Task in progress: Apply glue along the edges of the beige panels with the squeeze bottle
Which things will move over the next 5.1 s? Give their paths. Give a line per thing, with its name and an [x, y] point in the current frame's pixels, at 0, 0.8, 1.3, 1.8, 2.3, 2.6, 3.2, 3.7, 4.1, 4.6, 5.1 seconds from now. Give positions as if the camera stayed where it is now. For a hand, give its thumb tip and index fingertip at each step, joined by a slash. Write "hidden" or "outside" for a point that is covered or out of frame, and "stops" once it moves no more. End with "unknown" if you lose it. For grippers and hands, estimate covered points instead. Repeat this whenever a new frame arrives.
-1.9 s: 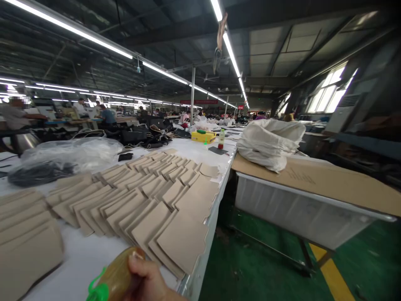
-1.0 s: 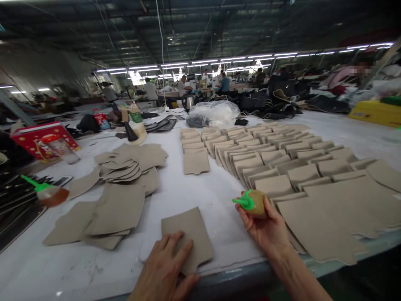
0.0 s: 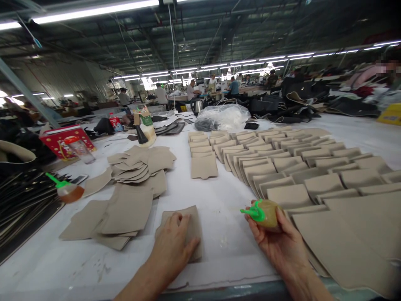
glue squeeze bottle with green nozzle: [266, 215] [239, 217] [224, 218] [225, 221] [224, 215] [224, 215] [221, 236] [221, 239] [219, 245] [227, 228] [226, 234]
beige panel with tab: [180, 234] [172, 225] [171, 225] [171, 225] [171, 225] [171, 225] [172, 229] stops
left hand: [192, 236]/[190, 220] [183, 228]/[192, 221] [183, 230]/[192, 221] stops
right hand: [273, 208]/[265, 202] [240, 219]/[246, 202] [219, 224]/[225, 202] [219, 223]/[226, 203] [219, 215]/[228, 201] [219, 217]/[228, 201] [218, 230]/[224, 212] [218, 240]/[223, 219] [217, 245]/[222, 222] [223, 237]/[228, 215] [223, 238]/[227, 215]

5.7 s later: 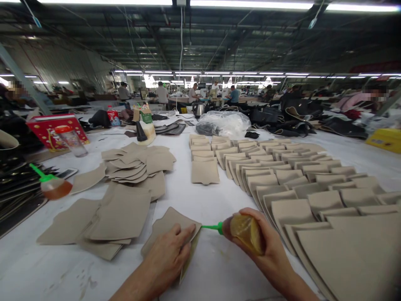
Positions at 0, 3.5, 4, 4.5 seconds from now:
glue squeeze bottle with green nozzle: [242, 232] hidden hidden [277, 236]
beige panel with tab: [172, 239] [205, 174] stops
beige panel with tab: [122, 214] [186, 224] [180, 223] [176, 229]
left hand: [187, 240]/[197, 227] [188, 248]/[192, 234] [191, 254]/[191, 232] [186, 240]/[202, 227]

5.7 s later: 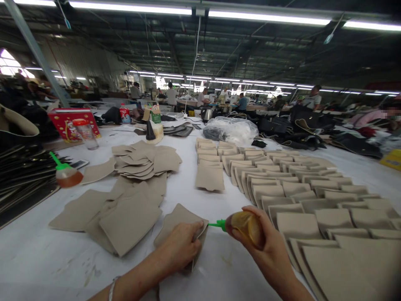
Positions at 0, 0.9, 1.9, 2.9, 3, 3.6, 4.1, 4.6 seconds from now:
glue squeeze bottle with green nozzle: [242, 227] [242, 240] [239, 258] [246, 248] [247, 242] [248, 233] [247, 240] [244, 267]
right hand: [235, 231]/[243, 213] [239, 236]/[243, 221] [239, 257]/[242, 232] [243, 247]/[247, 226] [243, 245]/[247, 225] [244, 234]/[251, 216] [244, 239]/[250, 223] [243, 266]/[247, 244]

